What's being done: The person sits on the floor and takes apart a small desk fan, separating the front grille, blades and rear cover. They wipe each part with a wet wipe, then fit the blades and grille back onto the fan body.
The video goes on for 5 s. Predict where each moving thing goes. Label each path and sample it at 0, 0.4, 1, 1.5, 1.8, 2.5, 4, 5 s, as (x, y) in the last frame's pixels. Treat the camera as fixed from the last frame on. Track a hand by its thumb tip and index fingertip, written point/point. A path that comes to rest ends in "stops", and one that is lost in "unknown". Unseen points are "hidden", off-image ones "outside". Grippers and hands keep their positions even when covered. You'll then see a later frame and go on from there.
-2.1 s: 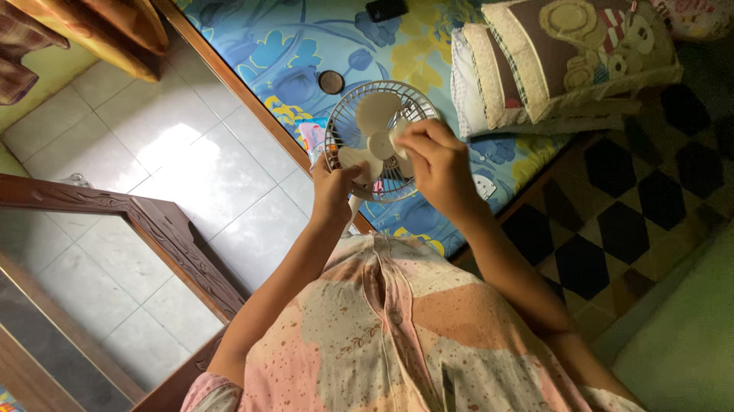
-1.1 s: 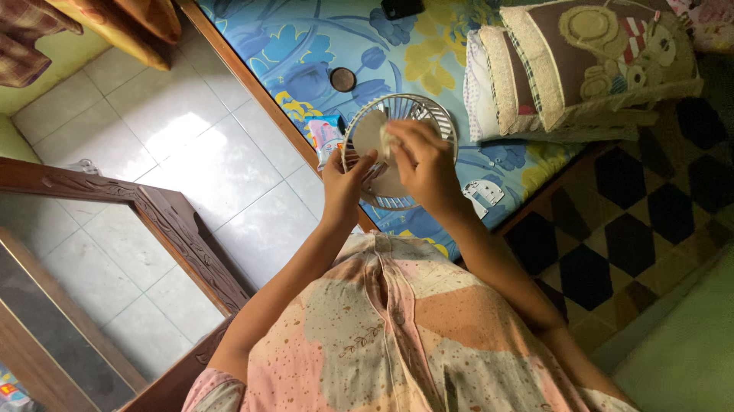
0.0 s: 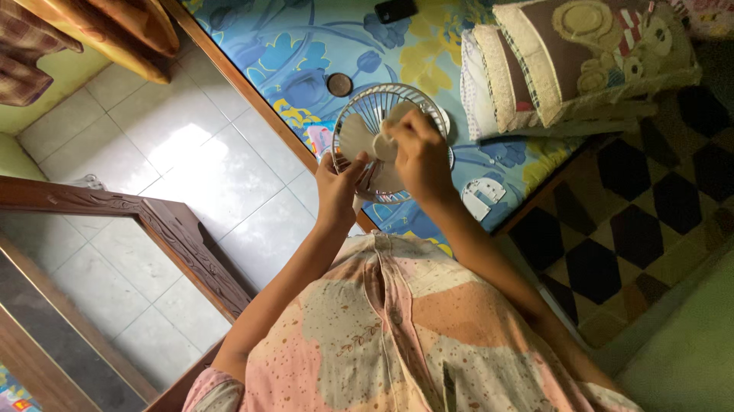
small white desk fan with blades: (388, 144) (382, 143) (385, 147) (391, 159) (393, 161) (397, 160) (367, 138) (375, 158)
crumpled white wet wipe: (389, 129) (397, 123) (392, 143) (363, 149) (374, 143) (367, 155) (363, 134) (364, 134)
left hand: (362, 155)/(355, 153) (360, 156)/(351, 152) (363, 162)/(354, 156) (357, 164)/(354, 156) (365, 167)/(360, 156) (371, 170)/(363, 156) (338, 155)/(333, 147) (352, 174)/(340, 159)
right hand: (402, 139)/(389, 127) (412, 128)/(403, 118) (410, 139)/(407, 131) (378, 159)/(368, 150) (385, 152)/(376, 143) (384, 154)/(370, 148) (379, 143)/(372, 124) (372, 132)/(362, 123)

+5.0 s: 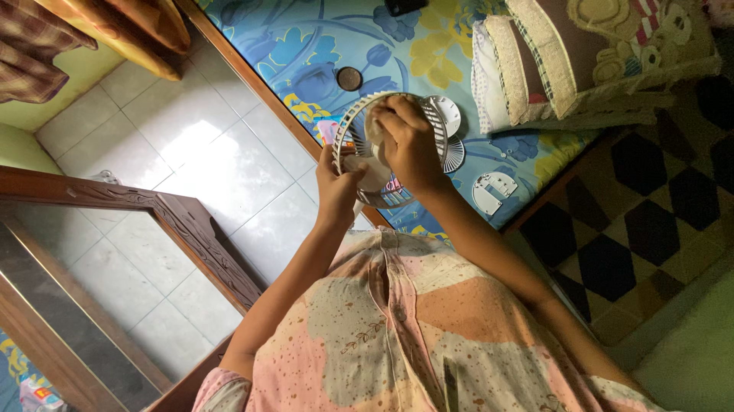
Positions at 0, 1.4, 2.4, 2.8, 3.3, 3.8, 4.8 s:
small white desk fan with blades: (388, 150) (368, 143) (367, 140) (374, 139) (372, 141) (379, 145) (358, 153)
crumpled white wet wipe: (377, 124) (408, 132) (391, 129) (367, 148) (394, 112) (401, 143) (382, 137)
left hand: (364, 166)/(352, 151) (342, 160)/(331, 146) (342, 160)/(334, 146) (348, 164)/(342, 146) (348, 159)/(338, 143) (351, 153)/(346, 140) (328, 134)/(328, 134)
right hand: (385, 122)/(376, 113) (430, 133)/(411, 120) (425, 110)/(404, 110) (390, 146)/(380, 128) (420, 118)/(402, 111) (412, 145)/(407, 147) (403, 145)/(394, 129)

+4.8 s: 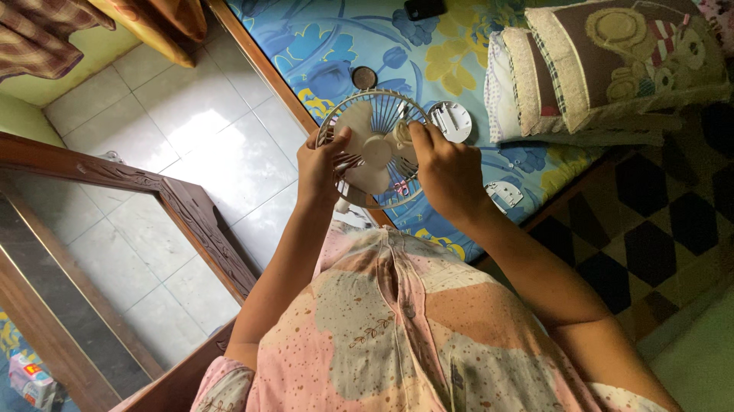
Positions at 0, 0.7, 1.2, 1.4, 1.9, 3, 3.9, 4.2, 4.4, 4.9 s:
small white desk fan with blades: (375, 150) (375, 150) (377, 147) (372, 145) (383, 142) (407, 162) (404, 167) (401, 166) (383, 143) (393, 134)
crumpled white wet wipe: (403, 135) (463, 122) (415, 126) (401, 172) (368, 176) (401, 128) (432, 152) (444, 155) (459, 142) (414, 149)
left hand: (347, 129)/(346, 129) (343, 136)/(344, 135) (342, 138)/(338, 141) (336, 137)/(332, 138) (347, 133)/(341, 131) (382, 164)/(372, 139) (372, 147)/(372, 130) (365, 146)/(363, 133) (345, 136)/(342, 129) (354, 127)/(344, 119)
right hand: (422, 145)/(415, 128) (469, 125)/(479, 108) (413, 148)/(414, 143) (408, 168)/(402, 167) (377, 189)/(365, 178) (415, 141)/(400, 130) (447, 168)/(439, 160) (457, 155)/(459, 148) (450, 153)/(457, 139) (418, 157)/(417, 144)

